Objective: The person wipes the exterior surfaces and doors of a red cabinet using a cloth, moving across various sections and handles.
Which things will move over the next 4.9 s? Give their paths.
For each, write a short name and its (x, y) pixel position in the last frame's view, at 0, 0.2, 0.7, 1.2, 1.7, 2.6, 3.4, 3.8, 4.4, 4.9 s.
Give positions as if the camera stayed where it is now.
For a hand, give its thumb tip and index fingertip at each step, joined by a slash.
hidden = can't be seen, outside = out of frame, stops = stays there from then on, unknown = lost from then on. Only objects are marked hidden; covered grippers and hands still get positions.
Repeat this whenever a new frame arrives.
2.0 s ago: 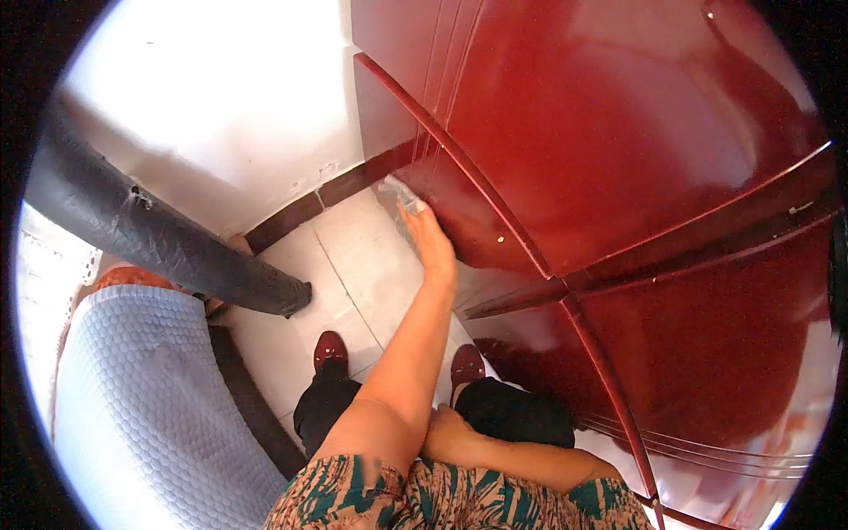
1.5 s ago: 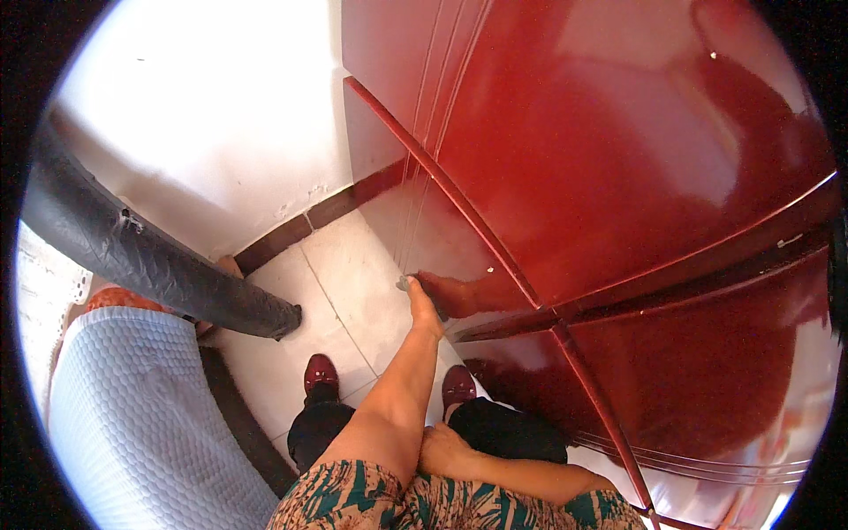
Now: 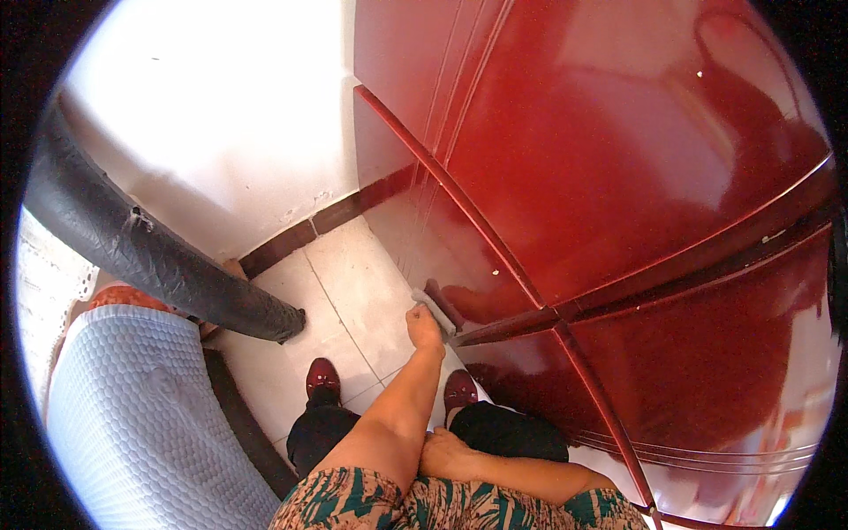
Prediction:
gray cleaning cloth: (432, 309) (429, 304) (440, 268) (459, 246) (439, 309) (419, 222) (442, 251) (477, 255) (428, 301) (460, 247)
left hand: (420, 304)/(426, 308) (425, 301)/(425, 303) (444, 278)/(424, 262) (472, 270)/(437, 233) (432, 301)/(440, 296) (424, 236)/(400, 210) (446, 267)/(419, 242) (491, 283)/(453, 236) (425, 299)/(419, 292) (474, 271)/(436, 236)
right hand: (423, 467)/(423, 465) (423, 466)/(424, 463) (404, 461)/(394, 449) (403, 462)/(393, 445) (421, 466)/(416, 458) (419, 460)/(417, 451) (408, 459)/(401, 448) (404, 460)/(395, 442) (416, 468)/(413, 461) (402, 458)/(390, 439)

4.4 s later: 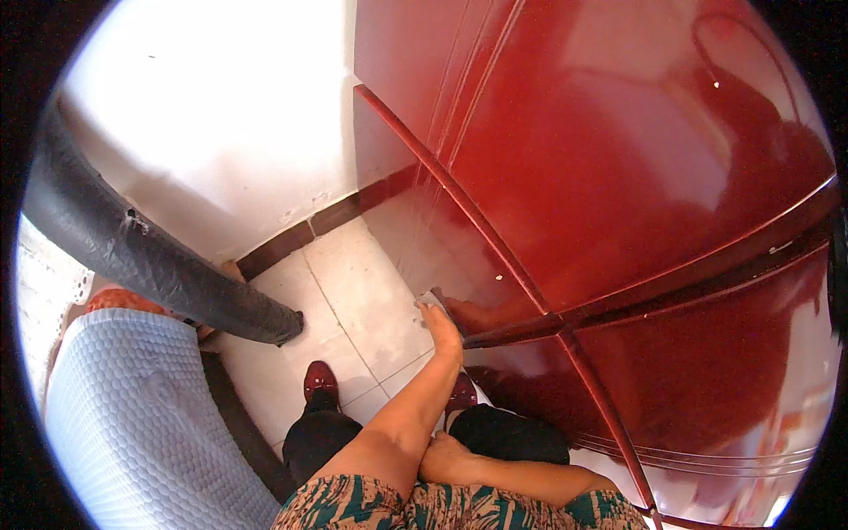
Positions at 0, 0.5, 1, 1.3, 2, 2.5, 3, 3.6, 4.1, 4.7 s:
gray cleaning cloth: (432, 303) (468, 251) (422, 248) (428, 288) (461, 236) (432, 225) (490, 235) (431, 233) (421, 263) (473, 239)
left hand: (430, 301)/(423, 294) (482, 275)/(445, 240) (428, 259)/(409, 241) (424, 286)/(416, 281) (475, 256)/(437, 220) (443, 240)/(413, 212) (508, 263)/(466, 214) (441, 248)/(415, 222) (425, 268)/(411, 257) (492, 264)/(449, 222)
right hand: (418, 470)/(415, 463) (405, 459)/(393, 441) (422, 464)/(420, 457) (426, 467)/(424, 461) (410, 456)/(404, 446) (419, 464)/(414, 452) (404, 457)/(398, 440) (417, 462)/(414, 455) (422, 465)/(419, 458) (406, 460)/(395, 441)

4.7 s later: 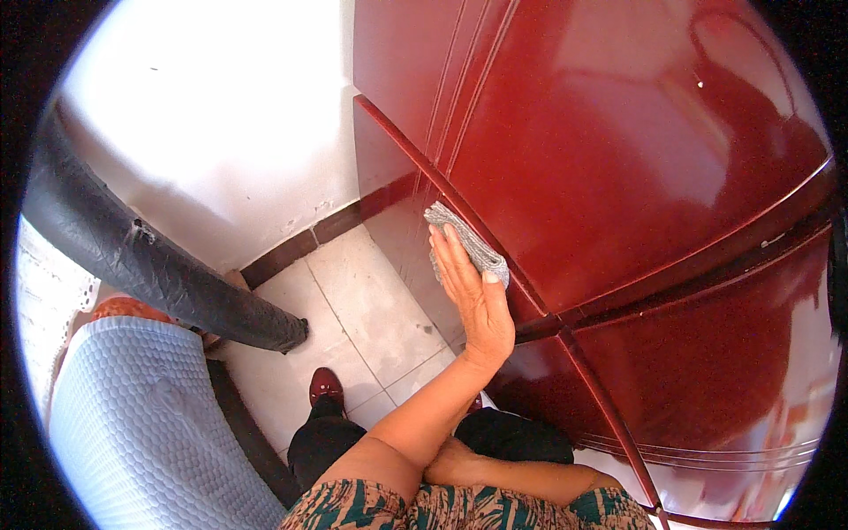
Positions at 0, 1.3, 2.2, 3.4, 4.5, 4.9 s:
gray cleaning cloth: (468, 244) (465, 237) (486, 324) hidden hidden (659, 422)
left hand: (488, 268)/(443, 228) (482, 261)/(440, 221) (493, 342)/(472, 303) (445, 412)/(460, 389) (437, 404)/(448, 385) (441, 405)/(450, 386)
right hand: (411, 465)/(399, 447) (409, 458)/(400, 450) (393, 431)/(388, 413) unknown

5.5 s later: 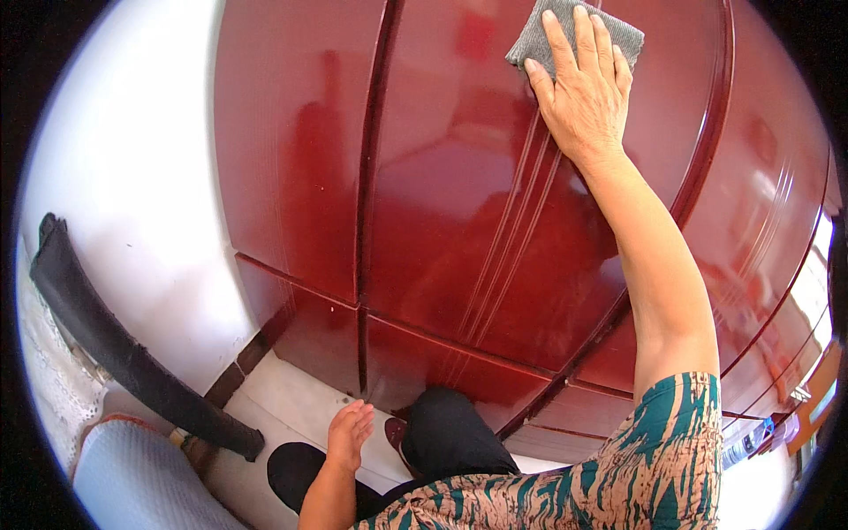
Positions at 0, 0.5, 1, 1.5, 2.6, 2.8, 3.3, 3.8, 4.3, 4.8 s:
gray cleaning cloth: (575, 44) (399, 287) (411, 137) (338, 145) (266, 188) (286, 259) (269, 82) (244, 220) (266, 179) (341, 197)
left hand: (358, 408)/(361, 402) (357, 410)/(359, 402) (358, 414)/(360, 406) (362, 418)/(366, 410) (354, 422)/(360, 415) (352, 422)/(359, 414) (343, 420)/(350, 411) (347, 425)/(354, 416) (335, 419)/(339, 410) (332, 405)/(334, 399)
right hand: (530, 72)/(551, 18) (411, 322)/(383, 297) (397, 193)/(382, 138) (343, 189)/(319, 157) (270, 232)/(250, 200) (296, 295)/(274, 271) (258, 123)/(250, 84) (252, 245)/(232, 230) (275, 215)/(253, 190) (352, 234)/(325, 212)

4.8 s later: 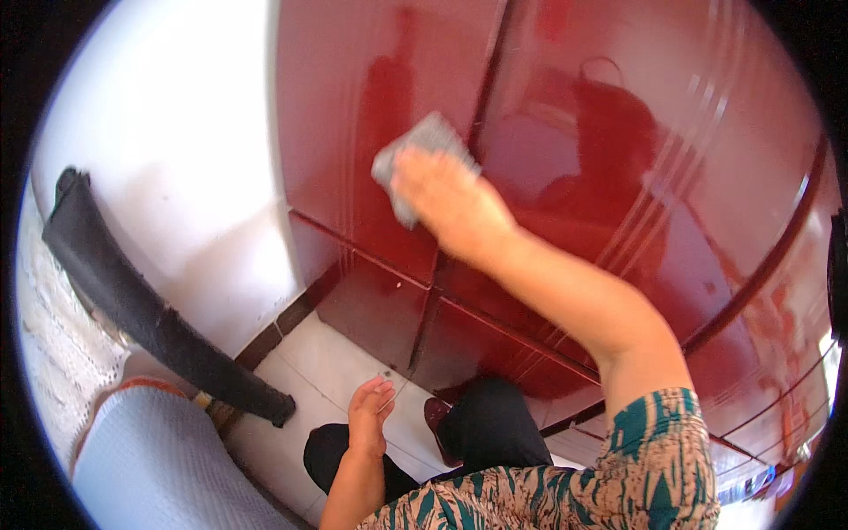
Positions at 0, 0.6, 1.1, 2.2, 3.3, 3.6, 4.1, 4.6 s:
gray cleaning cloth: (423, 163) (587, 147) (564, 309) (651, 114) (582, 268) (671, 73) (478, 262) (597, 179)
right hand: (431, 208)/(402, 179) (565, 212)/(559, 160) (531, 362)/(549, 309) (639, 120)/(655, 93) (553, 306)/(557, 250) (616, 92)/(651, 29) (470, 298)/(449, 253) (554, 223)/(576, 149)

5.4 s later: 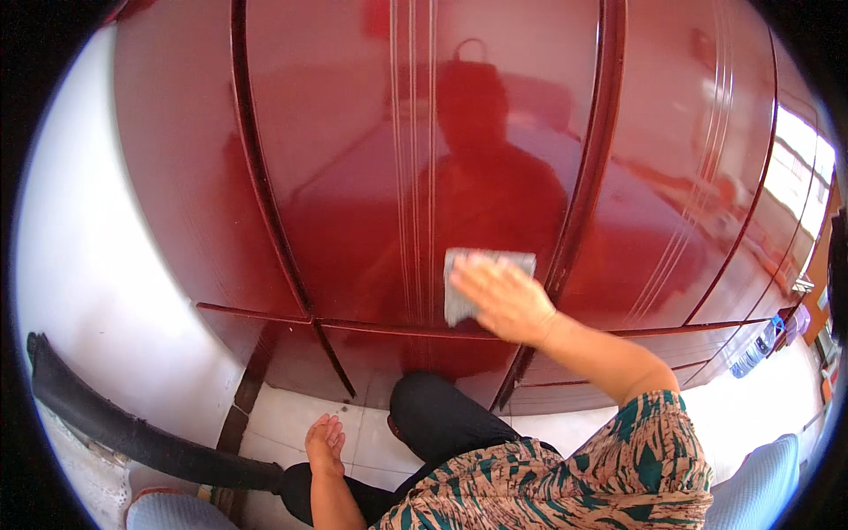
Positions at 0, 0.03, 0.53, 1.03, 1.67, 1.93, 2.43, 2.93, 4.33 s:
gray cleaning cloth: (485, 281) (493, 260) (534, 203) (649, 215) (565, 321) (608, 221) (635, 284) (698, 169) (639, 319)
right hand: (484, 311)/(457, 273) (485, 300)/(460, 254) (518, 243)/(507, 187) (648, 230)/(675, 193) (539, 347)/(553, 309) (578, 245)/(601, 200) (610, 294)/(642, 268) (673, 179)/(706, 150) (620, 318)/(653, 315)

